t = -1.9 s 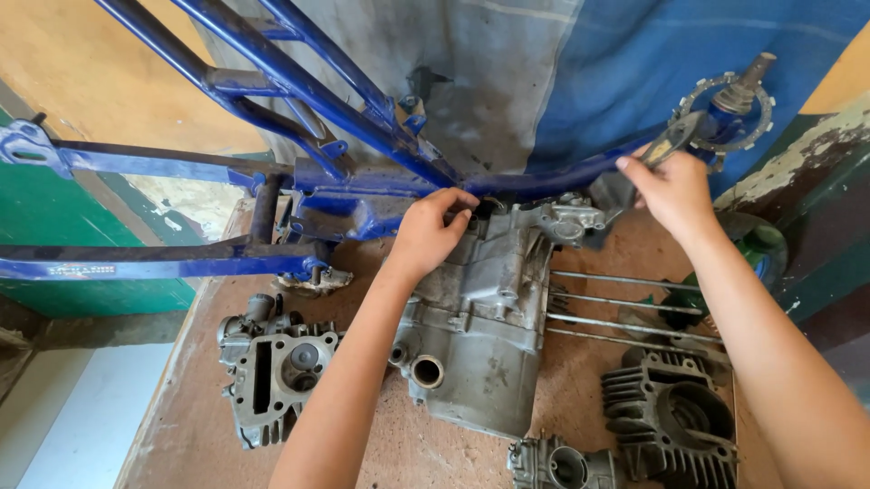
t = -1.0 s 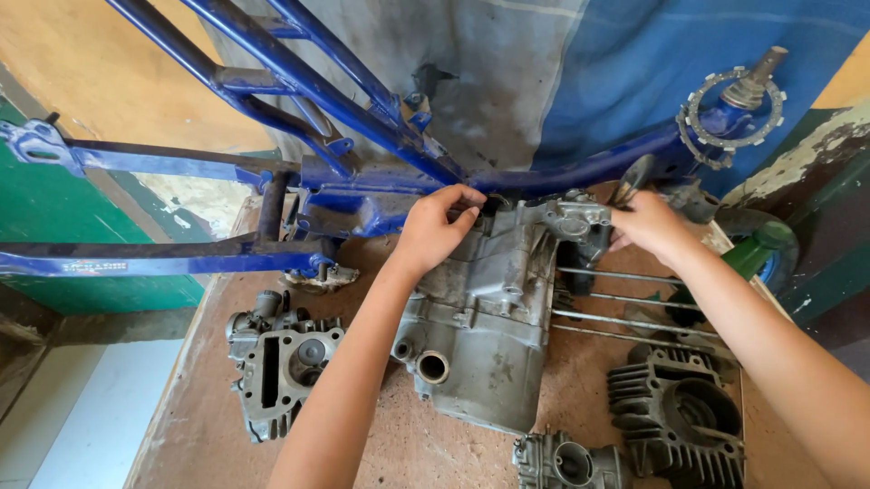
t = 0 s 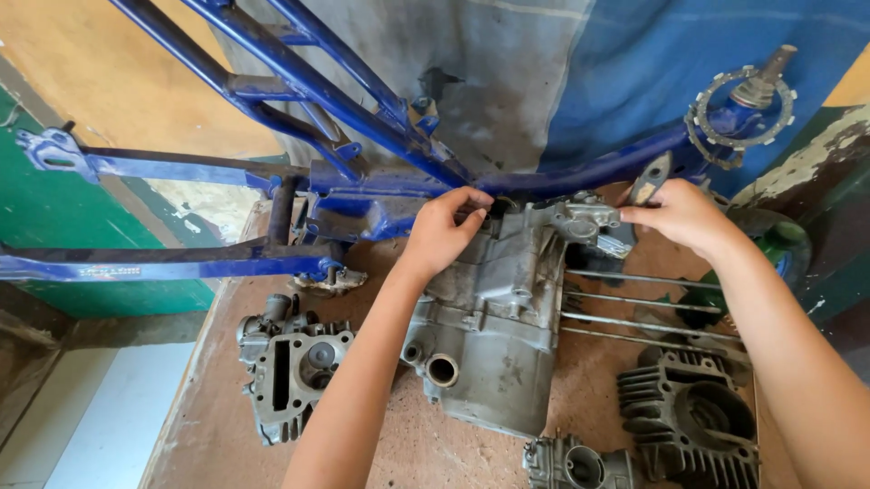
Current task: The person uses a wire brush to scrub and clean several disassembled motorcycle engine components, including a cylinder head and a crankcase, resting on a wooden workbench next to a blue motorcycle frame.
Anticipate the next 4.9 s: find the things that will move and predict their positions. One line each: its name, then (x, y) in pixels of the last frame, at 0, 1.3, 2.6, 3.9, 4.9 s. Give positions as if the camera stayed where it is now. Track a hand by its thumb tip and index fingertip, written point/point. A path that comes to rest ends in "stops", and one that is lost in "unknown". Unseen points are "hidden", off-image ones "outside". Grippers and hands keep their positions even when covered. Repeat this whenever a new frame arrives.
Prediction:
black-bristled brush with dark handle: (629, 211) (619, 223) (634, 200) (630, 234) (631, 223)
right hand: (625, 217)/(621, 210) (612, 226)/(618, 224) (633, 189)/(632, 185) (633, 212)/(634, 215) (635, 206)/(633, 206)

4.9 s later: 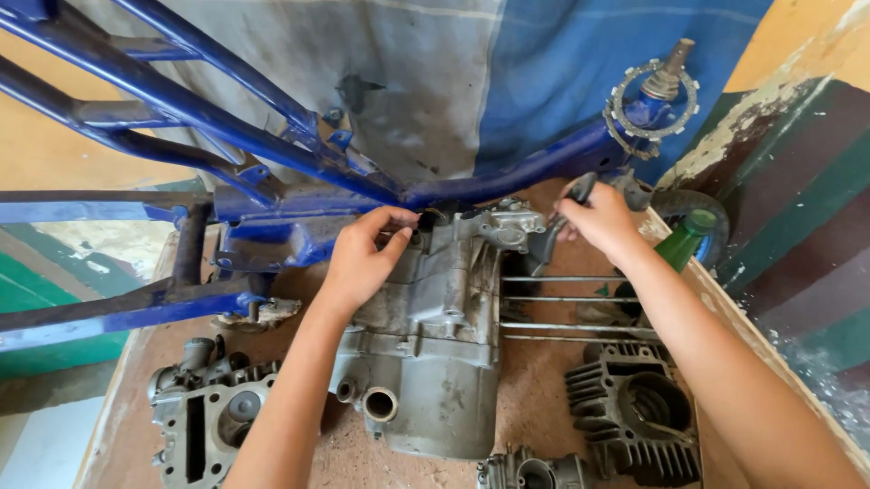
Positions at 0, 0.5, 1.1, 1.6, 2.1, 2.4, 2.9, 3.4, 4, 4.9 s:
black-bristled brush with dark handle: (559, 220) (540, 241) (544, 223) (539, 232) (541, 235) (545, 229) (553, 221) (554, 209) (555, 224) (542, 247)
left hand: (404, 233)/(417, 221) (451, 232)/(445, 198) (454, 223)/(459, 214) stops
right hand: (560, 203)/(559, 203) (537, 232)/(546, 234) (541, 216)/(545, 222) (537, 224)/(541, 229) (540, 221)/(546, 226) (545, 216)/(550, 223) (546, 208)/(557, 212) (555, 195)/(554, 188) (552, 210)/(557, 215) (541, 239)/(547, 238)

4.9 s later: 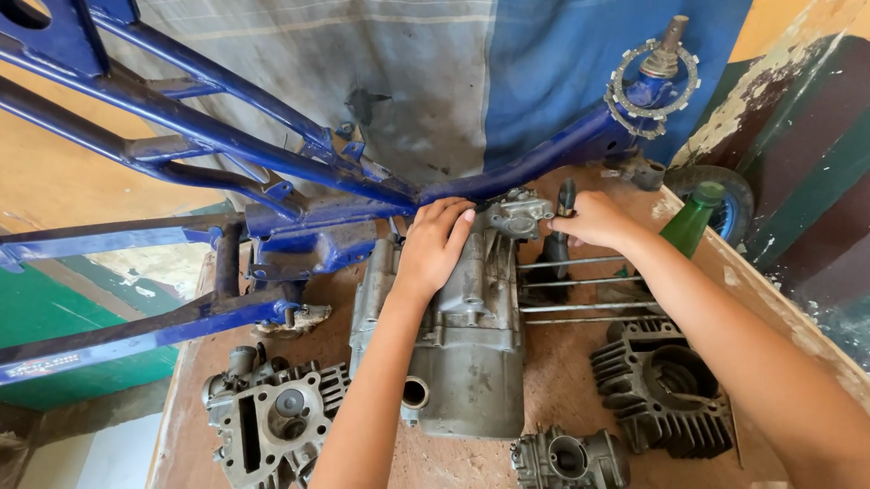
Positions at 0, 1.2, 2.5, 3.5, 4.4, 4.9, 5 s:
black-bristled brush with dark handle: (560, 234) (570, 228) (554, 221) (562, 217) (574, 195) (564, 208) (561, 215)
right hand: (558, 226)/(564, 224) (565, 216)/(581, 220) (544, 212)/(559, 213) (549, 208)/(570, 207) (568, 190)/(568, 182) (557, 204)/(560, 198) (557, 213)/(560, 209)

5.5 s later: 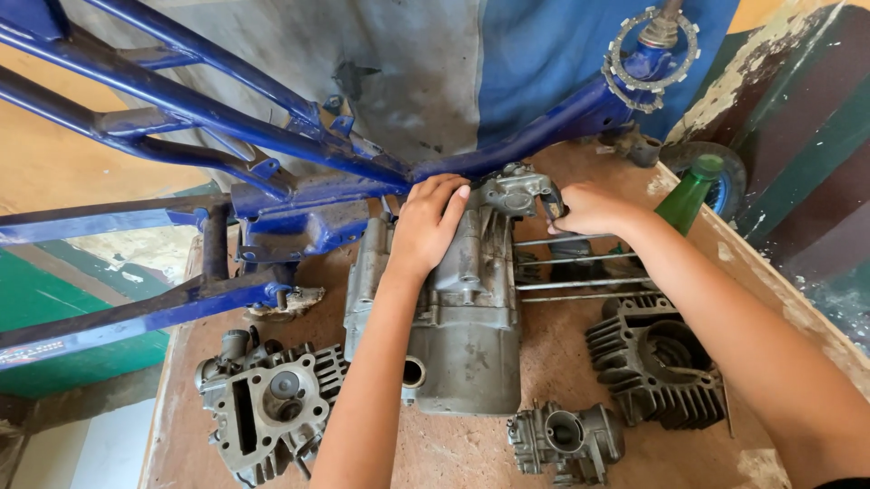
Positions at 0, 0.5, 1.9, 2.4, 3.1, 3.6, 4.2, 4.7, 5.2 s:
black-bristled brush with dark handle: (561, 228) (560, 231) (557, 231) (558, 231) (565, 152) (558, 173) (574, 183) (567, 196) (648, 181)
right hand: (543, 236)/(564, 222) (541, 241)/(560, 226) (543, 240)/(559, 224) (543, 240)/(557, 224) (555, 148)/(564, 138) (550, 165)/(550, 160) (565, 175)/(572, 170) (549, 201)/(558, 186) (632, 183)/(633, 177)

